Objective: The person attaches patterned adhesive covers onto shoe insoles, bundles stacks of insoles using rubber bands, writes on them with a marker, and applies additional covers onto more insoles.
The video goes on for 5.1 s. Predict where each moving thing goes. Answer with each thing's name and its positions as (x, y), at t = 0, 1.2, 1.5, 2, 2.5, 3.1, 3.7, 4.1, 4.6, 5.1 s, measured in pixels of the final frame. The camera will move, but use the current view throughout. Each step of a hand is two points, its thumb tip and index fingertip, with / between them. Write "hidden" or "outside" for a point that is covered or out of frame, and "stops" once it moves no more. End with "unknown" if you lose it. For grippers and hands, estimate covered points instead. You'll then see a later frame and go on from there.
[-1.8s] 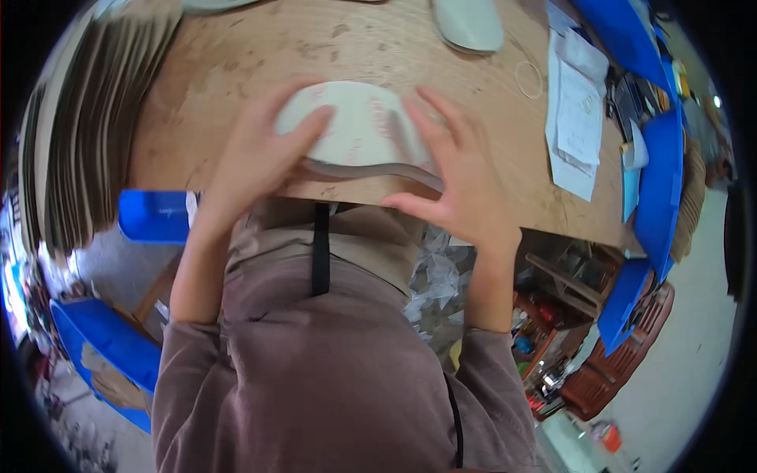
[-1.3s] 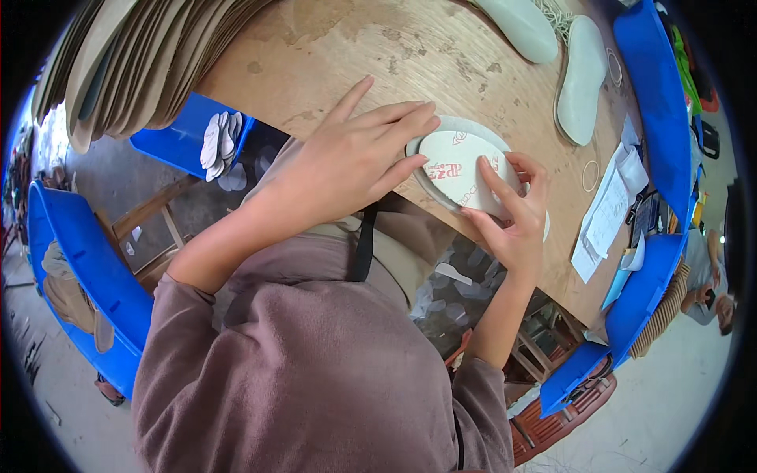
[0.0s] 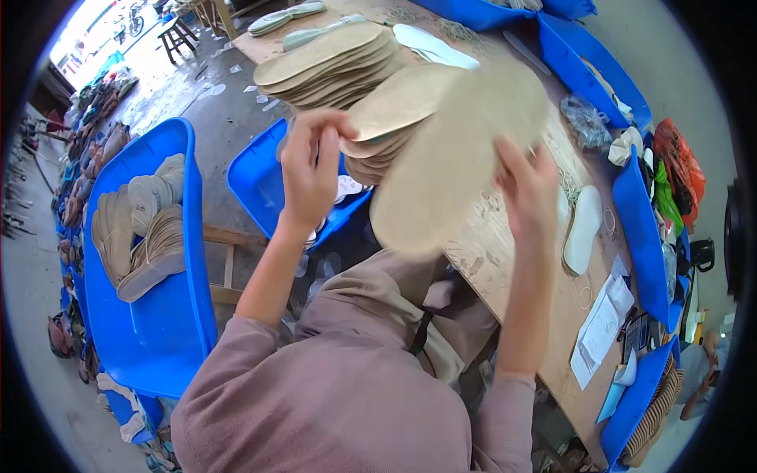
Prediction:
single tan insole: (455, 154) (421, 105) (410, 106) (464, 180) hidden hidden hidden hidden hidden hidden
thick stack of tan insoles: (390, 118) (424, 122) (415, 119) (500, 202) (505, 238) (521, 267) (514, 272) (528, 260) stops
stack of tan insoles with blue edges: (325, 65) (325, 65) (325, 65) (325, 65) (325, 65) (325, 65) (325, 65) (348, 67) (339, 70) (337, 63)
left hand: (332, 128)/(343, 117) (409, 131)/(414, 100) (391, 136)/(390, 97) (455, 200)/(462, 184) (452, 202)/(448, 172) (494, 261)/(492, 219) (392, 104)/(399, 90) (343, 91)/(334, 40) (326, 71)/(316, 41) (324, 53)/(328, 39)
right hand: (500, 139)/(503, 129) (456, 128)/(438, 132) (458, 127)/(427, 136) (527, 230)/(524, 215) (480, 272)/(539, 263) (509, 300)/(537, 290) (492, 249)/(496, 241) (393, 109)/(400, 120) (421, 61)/(405, 75) (386, 64)/(403, 56)

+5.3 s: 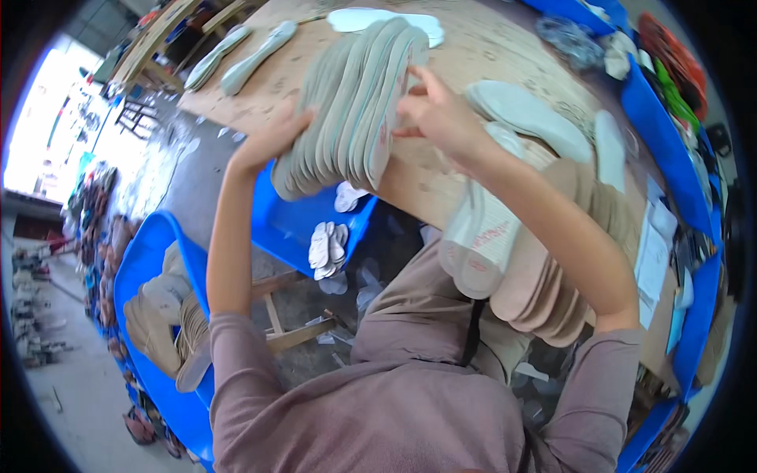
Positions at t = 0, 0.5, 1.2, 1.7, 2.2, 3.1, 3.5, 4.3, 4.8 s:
small stack of insoles with red-printed white backing: (485, 225) (491, 229) (523, 217) (537, 223) (564, 213) hidden hidden hidden hidden
thick stack of tan insoles: (562, 254) (562, 254) (572, 259) (574, 251) (587, 257) (576, 260) (570, 253) (563, 243) (553, 237)
stack of tan insoles with blue edges: (349, 109) (409, 129) (426, 144) (454, 181) (483, 199) (496, 211) (497, 212) (493, 206) (489, 198)
left hand: (318, 111)/(316, 87) (427, 162)/(386, 87) (441, 181)/(423, 102) (477, 226)/(480, 151) (501, 251)/(510, 178) (511, 257)/(499, 175) (504, 256)/(505, 176) (484, 239)/(494, 171) (482, 245)/(483, 172)
right hand: (394, 102)/(401, 68) (458, 182)/(463, 150) (501, 241)/(509, 216) (520, 255)/(524, 233) (534, 276)/(533, 264) (562, 275)/(575, 240) (541, 282)/(539, 263) (541, 276)/(537, 254) (555, 285)/(524, 254)

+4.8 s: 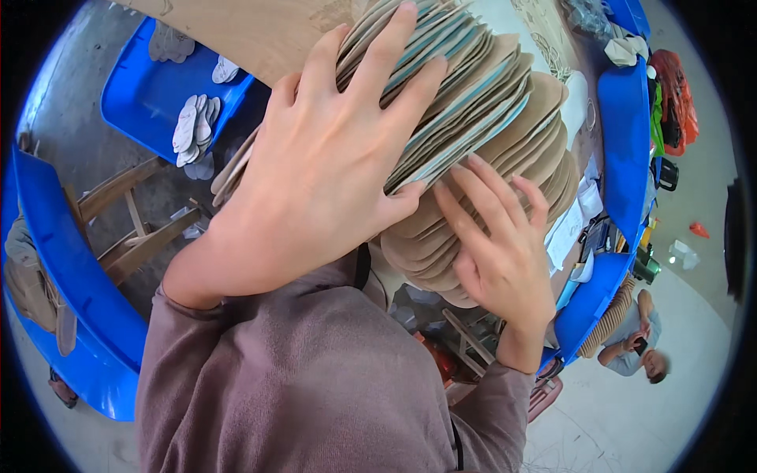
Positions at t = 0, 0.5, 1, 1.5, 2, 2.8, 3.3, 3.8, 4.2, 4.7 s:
thick stack of tan insoles: (491, 183) (494, 177) (485, 182) (487, 187) (505, 189) (502, 184) (486, 173) (475, 179) (473, 184) (494, 206)
stack of tan insoles with blue edges: (414, 101) (384, 93) (307, 53) outside (359, 63) (349, 33) stops
rubber band: (563, 207) (563, 207) (563, 207) (563, 207) (563, 207) (563, 207) (563, 207) (563, 207) (563, 207) (553, 247)
left hand: (386, 165)/(426, 62) (387, 163)/(408, 50) (311, 43)/outside (305, 20)/outside (454, 175)/(508, 116) (401, 228)/(456, 215) (396, 171)/(420, 179) (397, 168)/(402, 139) (393, 190)/(413, 149) (453, 288)/(491, 285)
right hand: (476, 244)/(446, 193) (449, 244)/(416, 181) (456, 245)/(443, 205) (450, 201)/(457, 163) (456, 172)/(452, 130) (434, 227)/(440, 199) (417, 264)/(418, 245) (510, 277)/(524, 260) (529, 233)/(533, 222) (550, 240)/(547, 244)

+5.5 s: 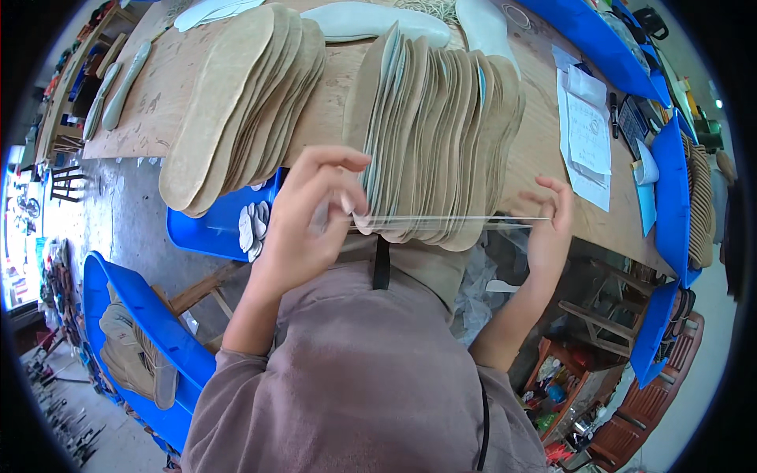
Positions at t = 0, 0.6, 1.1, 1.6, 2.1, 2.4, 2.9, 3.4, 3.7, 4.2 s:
thick stack of tan insoles: (432, 142) (432, 142) (433, 144) (428, 144) (462, 172) (459, 160) (461, 145) (128, 330) (184, 409) (190, 392)
rubber band: (452, 220) (440, 155) (436, 165) (417, 165) (455, 190) (442, 133) (479, 152) (150, 388) (173, 431) (180, 425)
left hand: (336, 206)/(355, 195) (313, 176)/(344, 122) (326, 211)/(353, 159) (326, 169)/(342, 146) (348, 175)/(384, 152) (386, 154)/(402, 143) (443, 179)/(405, 173) (172, 366)/(166, 342) (193, 429)/(187, 418) (201, 376)/(192, 365)
right hand: (547, 201)/(541, 188) (542, 219)/(534, 183) (503, 211)/(504, 176) (486, 194)/(489, 165) (529, 164)/(516, 149) (525, 136)/(511, 128) (516, 154)/(522, 126) (154, 366)/(98, 295) (164, 407)/(160, 403) (217, 339)/(196, 322)

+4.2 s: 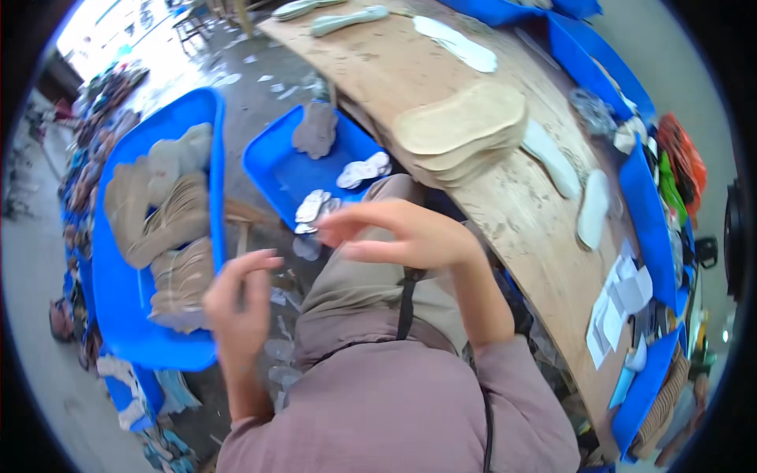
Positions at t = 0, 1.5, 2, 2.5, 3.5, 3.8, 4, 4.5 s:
stack of tan insoles with blue edges: (461, 130) (484, 140) (536, 251) (544, 254) (537, 257) stops
rubber band: hidden hidden (630, 207) (618, 198) (543, 290) (533, 276) (512, 273) (526, 269)
left hand: (259, 269)/(263, 253) (444, 130)/(440, 126) (539, 226)/(538, 208) (521, 213)/(533, 199) (496, 198)/(504, 209) (460, 208)/(521, 193) (454, 213)/(503, 196) (509, 203)/(538, 196)
right hand: (347, 253)/(322, 225) (518, 179)/(559, 148) (561, 292)/(581, 283) (601, 191)/(602, 192) (562, 373)/(573, 372) (527, 373)/(563, 340) (502, 351)/(539, 328) (532, 334)/(546, 323)

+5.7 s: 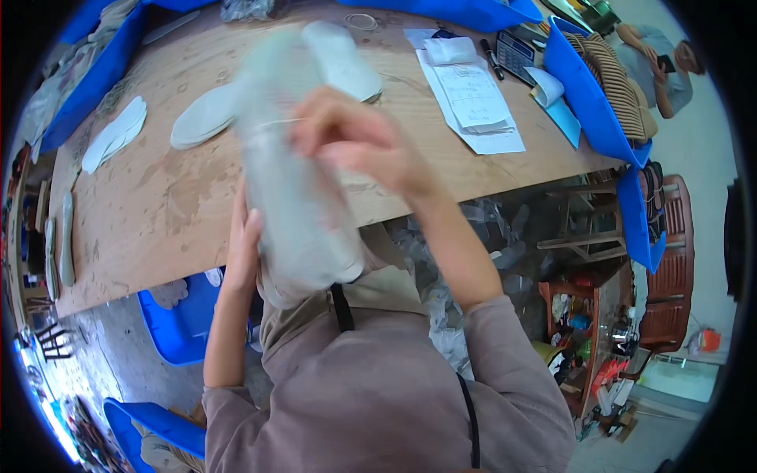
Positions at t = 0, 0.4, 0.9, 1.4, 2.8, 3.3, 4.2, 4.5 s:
stack of tan insoles with blue edges: (293, 171) (278, 181) (255, 188) (256, 182) (256, 182) (256, 182) (252, 163) (251, 162)
rubber band: (278, 122) (250, 169) (241, 178) (238, 171) stops
black marker: (491, 59) (491, 59) (508, 68) (521, 76) (497, 250) (540, 76) (270, 67) (269, 70)
black marker cap: hidden hidden hidden hidden (397, 300) (249, 296) (303, 220) (303, 222)
left hand: (272, 214)/(260, 178) (251, 201)/(242, 171) (200, 212)/(192, 178) (145, 229)/(140, 197) (408, 334)/(358, 309) (242, 313)/(269, 305) (317, 237)/(285, 206) (318, 238)/(285, 210)
right hand: (336, 164)/(314, 156) (270, 188)/(247, 173) (455, 63)/(455, 48) (531, 68)/(534, 70) (451, 275)/(441, 261) (533, 43)/(526, 54) (217, 105)/(236, 100) (213, 107)/(232, 103)

